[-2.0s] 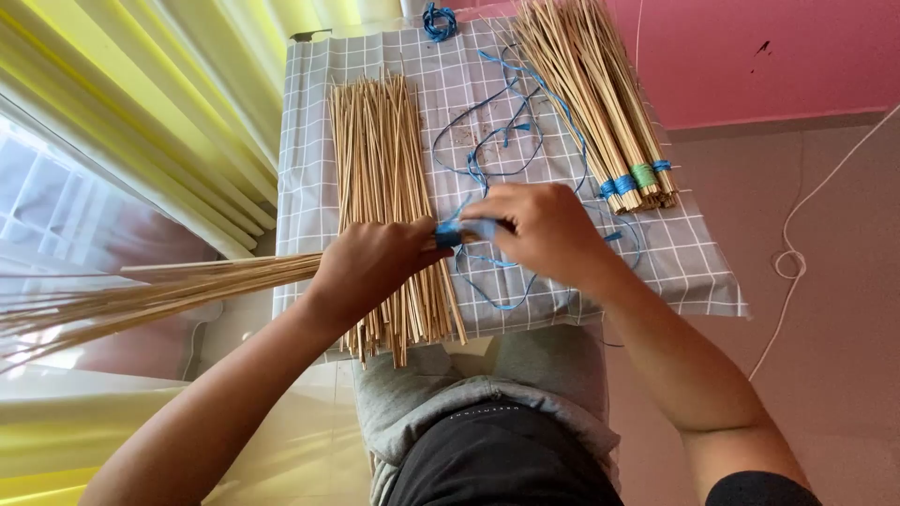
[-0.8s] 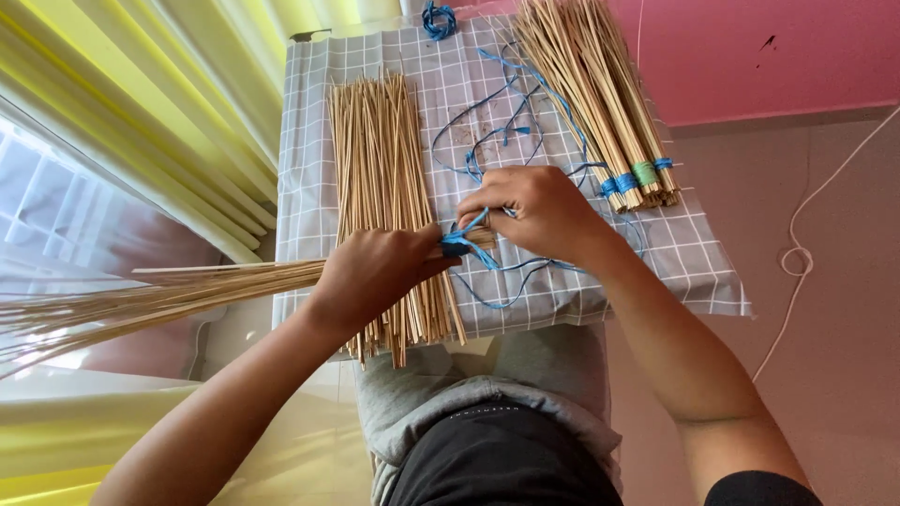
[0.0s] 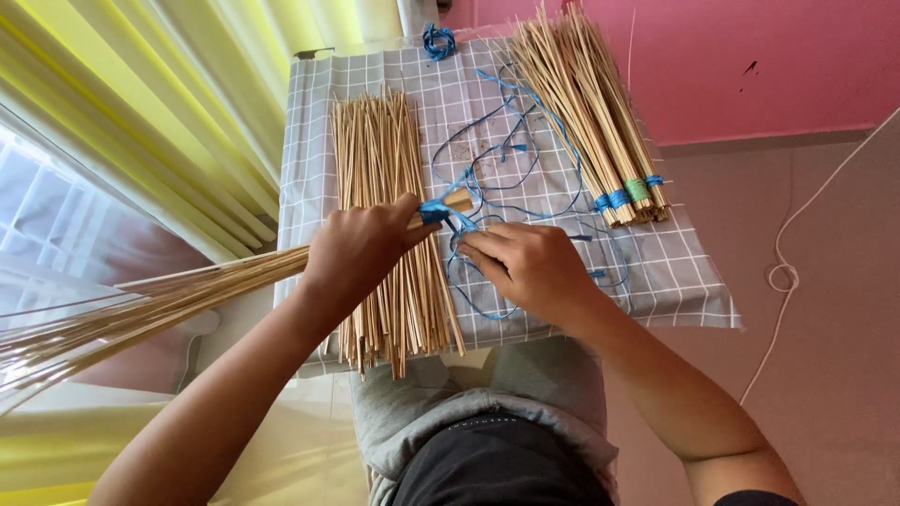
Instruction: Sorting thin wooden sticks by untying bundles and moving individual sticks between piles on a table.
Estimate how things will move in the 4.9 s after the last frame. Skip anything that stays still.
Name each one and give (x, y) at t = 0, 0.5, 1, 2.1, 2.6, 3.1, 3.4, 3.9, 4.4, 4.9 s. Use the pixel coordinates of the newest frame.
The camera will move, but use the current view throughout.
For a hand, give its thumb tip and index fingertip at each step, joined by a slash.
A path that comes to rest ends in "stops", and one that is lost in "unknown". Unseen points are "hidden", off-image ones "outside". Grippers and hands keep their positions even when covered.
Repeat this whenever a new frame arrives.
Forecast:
bundle of wooden sticks with blue binding: (253, 273) (270, 295) (263, 307) (276, 351) (285, 359) (349, 420) (405, 467) (445, 459) stops
short blue plastic tie: (442, 212) (473, 272) (440, 229) (455, 261) (463, 266) (468, 313) (474, 354) (507, 357) (503, 353) (499, 355)
left hand: (422, 229)/(401, 226) (449, 284)/(436, 276) (429, 248)/(409, 250) (449, 281)/(430, 284) (454, 286)/(439, 286) (483, 321)/(454, 358) (487, 356)/(472, 394) (496, 347)/(516, 395) (489, 349)/(480, 376) (489, 332)/(492, 345)
right hand: (467, 249)/(460, 244) (475, 244)/(475, 241) (471, 267)/(457, 253) (484, 289)/(476, 274) (497, 298)/(467, 283) (472, 308)/(464, 303) (476, 349)/(468, 344) (501, 349)/(491, 342) (498, 333)/(486, 331) (495, 339)/(483, 337)

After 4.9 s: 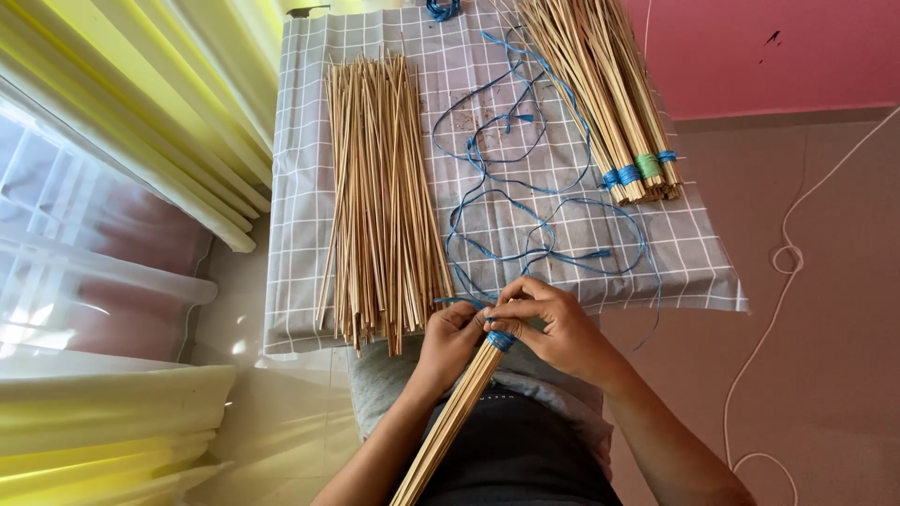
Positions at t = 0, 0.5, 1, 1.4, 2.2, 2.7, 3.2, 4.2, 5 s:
short blue plastic tie: (498, 336) (492, 327) (498, 332) (509, 333) (510, 333) (506, 320) (492, 315) (499, 324) (493, 324)
left hand: (489, 312)/(491, 325) (483, 305)/(481, 308) (489, 324)/(493, 326) (500, 323)/(502, 322) (503, 327)/(502, 321) (506, 326)/(499, 320) (499, 334)/(496, 325) (488, 327)/(501, 299) (487, 311)/(478, 314)
right hand: (495, 320)/(482, 318) (488, 307)/(482, 304) (487, 299)/(485, 296) (490, 310)/(487, 302) (492, 311)/(482, 311) (491, 335)/(499, 299) (525, 328)/(511, 308) (519, 345)/(518, 332) (523, 320)/(517, 325)

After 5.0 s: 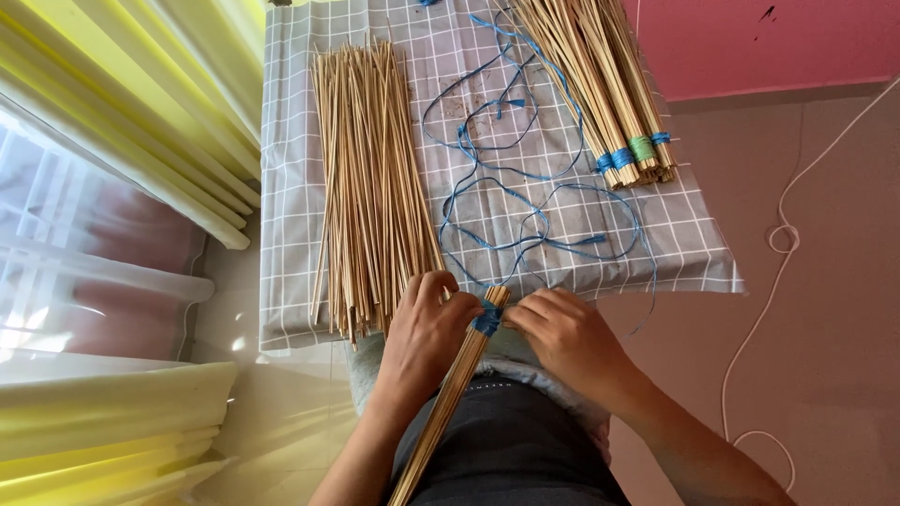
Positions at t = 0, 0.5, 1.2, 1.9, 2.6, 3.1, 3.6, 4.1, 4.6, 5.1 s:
left hand: (481, 306)/(471, 310) (478, 304)/(484, 312) (483, 312)/(486, 314) (483, 316)/(484, 323) (476, 309)/(482, 319) (480, 308)/(480, 312) (487, 312)/(486, 314) stops
right hand: (517, 314)/(511, 319) (519, 316)/(511, 320) (502, 292)/(486, 292) (498, 292)/(490, 291) (497, 313)/(495, 314) (495, 305)/(496, 313) (495, 312)/(502, 320) (505, 310)/(498, 307) (494, 321)/(502, 315) (509, 313)/(520, 321)

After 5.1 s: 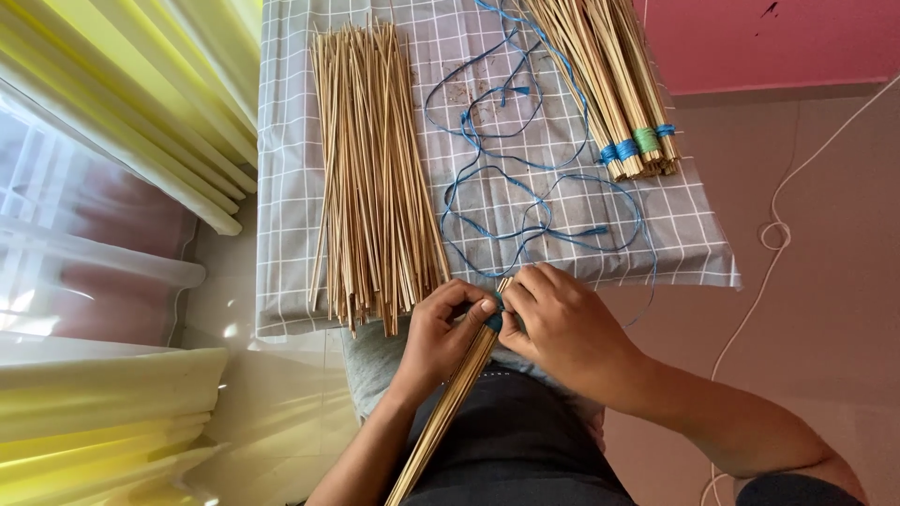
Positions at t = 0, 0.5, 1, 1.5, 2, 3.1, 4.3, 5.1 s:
bundle of wooden sticks with blue binding: (440, 413) (444, 413) (448, 416) (459, 420) (454, 418) (446, 403) (457, 395) (429, 213)
short blue plastic tie: (495, 316) (499, 314) (508, 318) (525, 326) (517, 324) (497, 322) (503, 322) hidden
long tangled blue plastic string: (512, 146) (512, 146) (512, 146) (512, 146) (512, 146) (502, 121) (507, 116) (512, 122)
left hand: (491, 300)/(493, 308) (485, 301)/(484, 303) (494, 315)/(485, 332) (508, 309)/(506, 340) (500, 303)/(496, 327) (481, 308)/(482, 326) (483, 311)/(499, 333) (585, 451)/(591, 450)
right hand: (512, 306)/(523, 315) (526, 320)/(532, 323) (535, 330)/(538, 337) (545, 332)/(544, 332) (539, 330)/(540, 322) (533, 167)/(526, 161) (544, 203)/(532, 165) (531, 356)/(499, 362)

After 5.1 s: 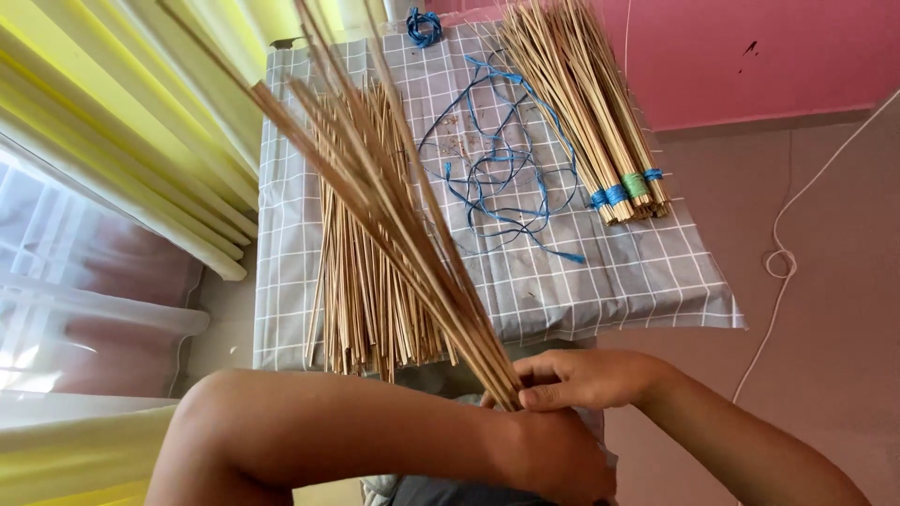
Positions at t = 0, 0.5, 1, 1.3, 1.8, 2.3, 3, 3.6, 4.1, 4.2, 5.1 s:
bundle of wooden sticks with blue binding: (415, 260) (614, 133) (622, 94) (601, 101) (546, 128) (539, 129) (533, 136) stops
short blue plastic tie: hidden hidden (641, 227) (625, 216) (579, 225) (579, 221) stops
long tangled blue plastic string: (498, 166) (498, 166) (487, 165) (457, 163) (456, 156) (454, 155) (450, 148) (468, 146) (476, 153) stops
thin wooden stick: hidden hidden hidden hidden hidden hidden hidden hidden (418, 243) (416, 243) (434, 179)
left hand: (584, 495)/(591, 492) (643, 323)/(658, 309) (545, 206)/(552, 195) (502, 147)/(487, 123) (507, 178)/(486, 159) (524, 211)/(517, 179) (501, 310)/(509, 300) (319, 290)/(312, 280) (321, 301)/(320, 299) (319, 301)/(318, 298) (315, 307)/(315, 307)
right hand: (521, 401)/(492, 405) (638, 181)/(603, 199) (603, 135)/(620, 129) (591, 127)/(608, 123) (545, 150)/(561, 122) (539, 162)/(561, 135) (427, 222)/(418, 203) (477, 208)/(482, 192) (432, 283)/(428, 278) (432, 289)/(424, 286) (463, 278)/(448, 292)

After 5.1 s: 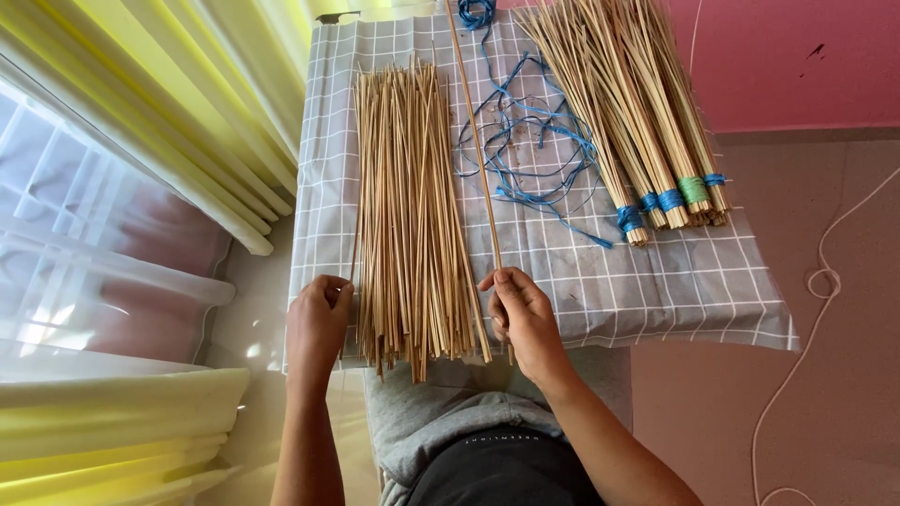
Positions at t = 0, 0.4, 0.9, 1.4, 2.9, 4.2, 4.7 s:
thin wooden stick: (481, 169) (456, 169) (485, 167) stops
thin wooden stick: (356, 218) (429, 205) (486, 174) stops
thin wooden stick: hidden hidden (364, 203) (364, 198) (463, 165) (478, 169) (477, 169)
thin wooden stick: hidden hidden hidden hidden (420, 144) (478, 165) (473, 165)
left hand: (348, 290)/(347, 290) (435, 287)/(437, 284) (352, 246)/(350, 249) (358, 248)/(353, 252) (440, 234)/(441, 236) (397, 256)/(397, 260) (423, 248)/(419, 247)
right hand: (502, 273)/(485, 285) (459, 290)/(452, 288) (484, 286)/(476, 298) (484, 287)/(476, 299) (465, 265)/(448, 279) (473, 276)/(461, 284) (478, 281)/(467, 296)

